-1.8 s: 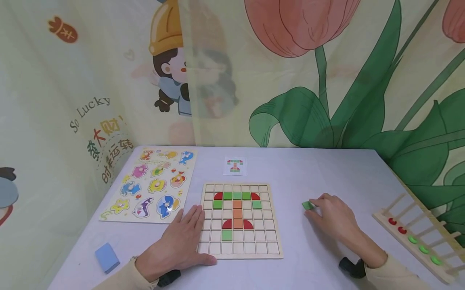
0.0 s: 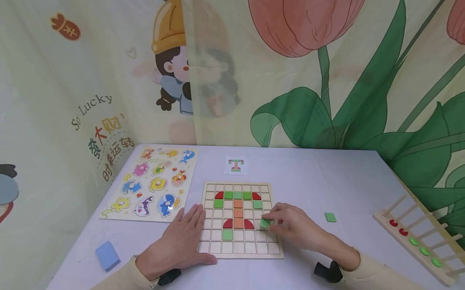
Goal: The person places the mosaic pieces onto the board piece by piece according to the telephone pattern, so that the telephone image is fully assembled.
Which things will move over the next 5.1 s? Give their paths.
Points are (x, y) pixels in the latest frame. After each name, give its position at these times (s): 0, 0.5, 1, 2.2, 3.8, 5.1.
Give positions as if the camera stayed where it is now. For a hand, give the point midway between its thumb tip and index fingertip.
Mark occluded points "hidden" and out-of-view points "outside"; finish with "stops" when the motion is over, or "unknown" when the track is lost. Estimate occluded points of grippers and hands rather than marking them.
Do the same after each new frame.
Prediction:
green square mosaic tile: (265, 224) (242, 234) stops
green square mosaic tile: (330, 217) (330, 217) (330, 217) (330, 217) (328, 218) (254, 231)
right hand: (264, 225) (240, 237) (236, 237) (282, 221) (326, 221) (250, 234)

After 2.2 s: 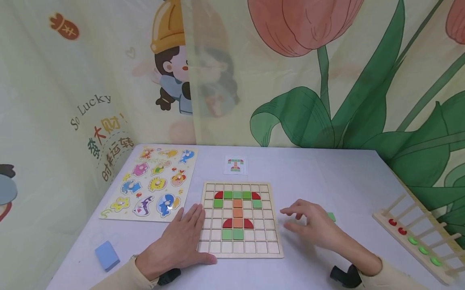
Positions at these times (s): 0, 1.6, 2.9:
green square mosaic tile: (331, 216) (327, 218) (253, 231)
right hand: (281, 220) (326, 220) (250, 234)

